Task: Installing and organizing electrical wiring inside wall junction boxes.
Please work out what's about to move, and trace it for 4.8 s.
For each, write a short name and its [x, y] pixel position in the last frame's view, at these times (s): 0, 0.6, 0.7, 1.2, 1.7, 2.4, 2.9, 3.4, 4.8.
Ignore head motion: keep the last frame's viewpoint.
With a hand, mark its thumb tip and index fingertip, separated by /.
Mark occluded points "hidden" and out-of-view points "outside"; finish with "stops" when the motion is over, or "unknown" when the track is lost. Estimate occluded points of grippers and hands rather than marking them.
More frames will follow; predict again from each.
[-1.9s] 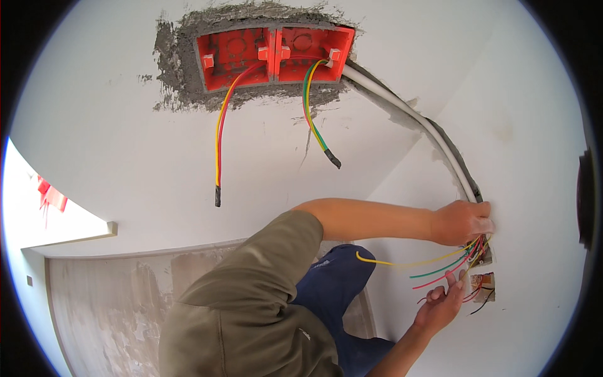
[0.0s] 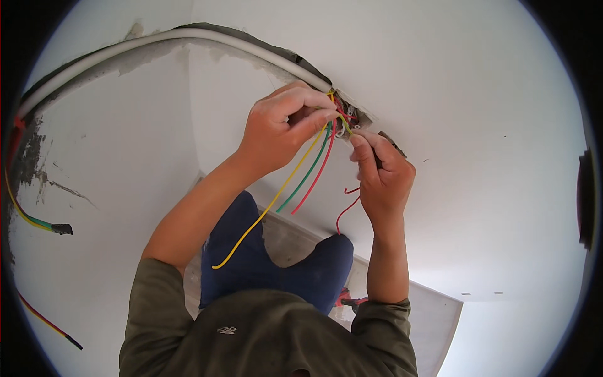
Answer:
yellow, green and red wire bundle: [309, 172] [304, 181] [302, 180] [303, 181] [302, 186] [302, 181] [302, 181] [300, 183] [272, 197]
yellow-green striped ground wire: [344, 121] [358, 122] [358, 121] [354, 110] [351, 107] hidden hidden hidden [351, 124]
red wire: [351, 205] [351, 205] [351, 205] [352, 209] [368, 220] [360, 223] [363, 224] [363, 224] [357, 226]
left hand: [328, 119]/[329, 109] [333, 120]/[340, 117] [334, 119]/[336, 118] [335, 126]/[334, 125] [337, 135]/[346, 129] [341, 127]/[353, 121] [346, 130]/[359, 122] [342, 128]/[352, 118] [342, 131]/[347, 119]
right hand: [364, 140]/[364, 131] [368, 171]/[371, 156] [368, 173]/[371, 156] [366, 164]/[365, 151] [369, 168]/[364, 162] [360, 170]/[362, 168] [360, 169]/[363, 168] [360, 169]/[363, 167] [354, 171]/[357, 166]

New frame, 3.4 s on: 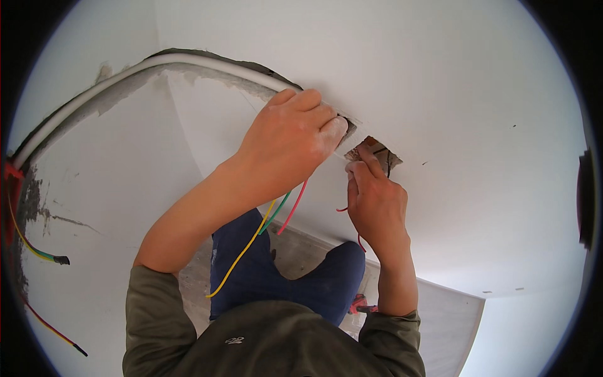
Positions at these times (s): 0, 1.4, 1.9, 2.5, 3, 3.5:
yellow, green and red wire bundle: [284, 201] [258, 216] [286, 196] [281, 191] [275, 190] [273, 190]
red wire: [359, 237] [353, 240] [352, 234] [336, 210] [325, 208] [313, 197]
left hand: [324, 137]/[333, 124] [326, 139]/[331, 125] [329, 128]/[323, 128] [303, 129]/[316, 115] [300, 124]/[319, 113] [300, 120]/[309, 115]
right hand: [354, 177]/[357, 174] [349, 179]/[351, 173] [350, 178]/[353, 170] [347, 186]/[353, 171] [339, 183]/[351, 164] [335, 182]/[343, 163]

